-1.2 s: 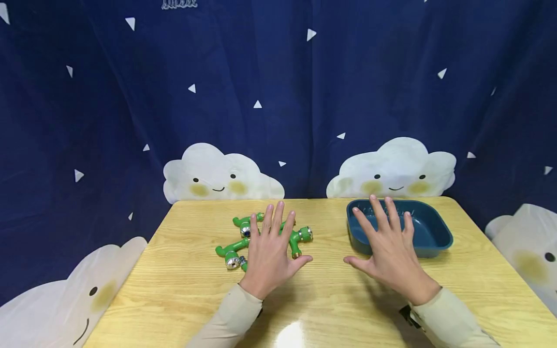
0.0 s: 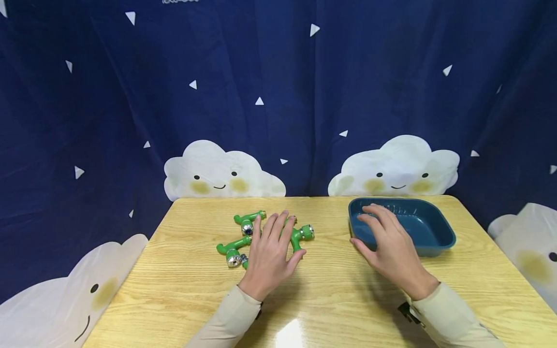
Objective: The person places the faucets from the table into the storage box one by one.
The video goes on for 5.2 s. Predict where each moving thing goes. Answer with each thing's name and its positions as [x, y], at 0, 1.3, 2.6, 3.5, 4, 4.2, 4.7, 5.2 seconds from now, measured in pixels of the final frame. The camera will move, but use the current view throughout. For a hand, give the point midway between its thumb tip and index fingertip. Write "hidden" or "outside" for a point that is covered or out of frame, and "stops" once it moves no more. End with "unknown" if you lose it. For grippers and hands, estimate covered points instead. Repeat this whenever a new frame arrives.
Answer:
left hand: [301, 233] [299, 236] [297, 240] [297, 243] [294, 241] stops
right hand: [358, 228] [353, 236] [376, 233] [405, 221] [418, 218] [426, 215] [442, 212] [452, 211]

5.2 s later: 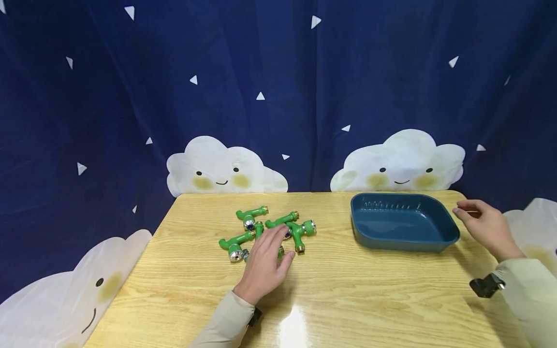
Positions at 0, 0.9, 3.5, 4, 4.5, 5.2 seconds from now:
dark blue plastic storage box: [405, 221] [404, 222] hidden [399, 225] [391, 228] [379, 232]

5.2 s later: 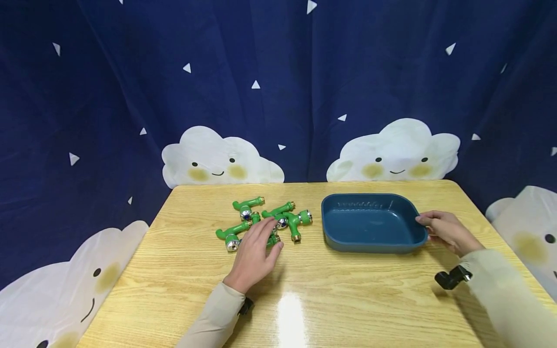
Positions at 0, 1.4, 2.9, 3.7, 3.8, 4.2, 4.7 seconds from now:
dark blue plastic storage box: [374, 221] [359, 226] stops
left hand: [282, 231] [272, 231] [236, 224] [239, 231] stops
right hand: [417, 218] [400, 220] stops

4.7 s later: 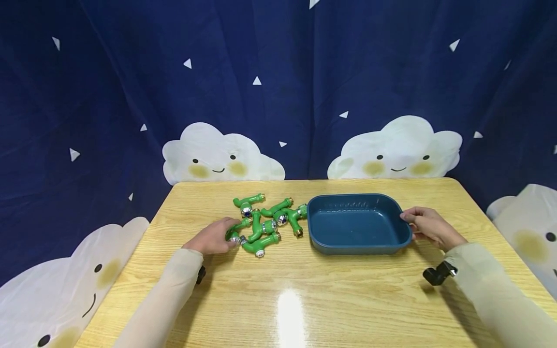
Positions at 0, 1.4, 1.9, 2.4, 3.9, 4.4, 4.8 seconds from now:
green faucet with chrome knob: [235, 230] [235, 230] [234, 230] [233, 229] [259, 217] [270, 214] [279, 213]
left hand: [242, 232] [242, 231] [242, 232] [240, 232] [265, 220] [276, 216] [285, 217]

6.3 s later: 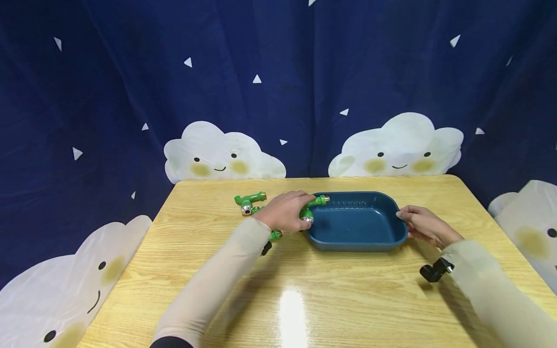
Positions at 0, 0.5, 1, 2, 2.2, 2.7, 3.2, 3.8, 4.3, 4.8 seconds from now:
green faucet with chrome knob: [310, 206] [317, 208] [322, 210] [332, 215] [333, 217] [333, 222] stops
left hand: [317, 209] [323, 211] [327, 213] [335, 221] [336, 223] [336, 225] [332, 230] stops

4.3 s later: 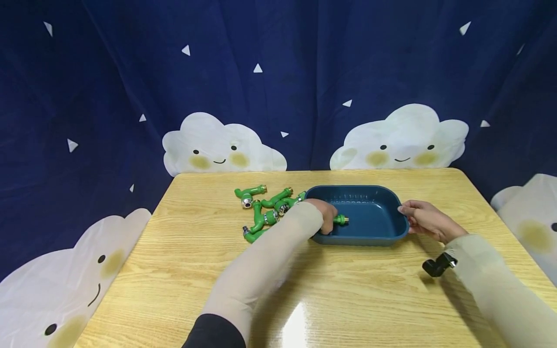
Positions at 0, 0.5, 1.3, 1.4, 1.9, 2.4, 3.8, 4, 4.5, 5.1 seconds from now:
left hand: [333, 222] [334, 221] [335, 221] [335, 221] [335, 221] [340, 214] [324, 203] [319, 202] [295, 194] [283, 201]

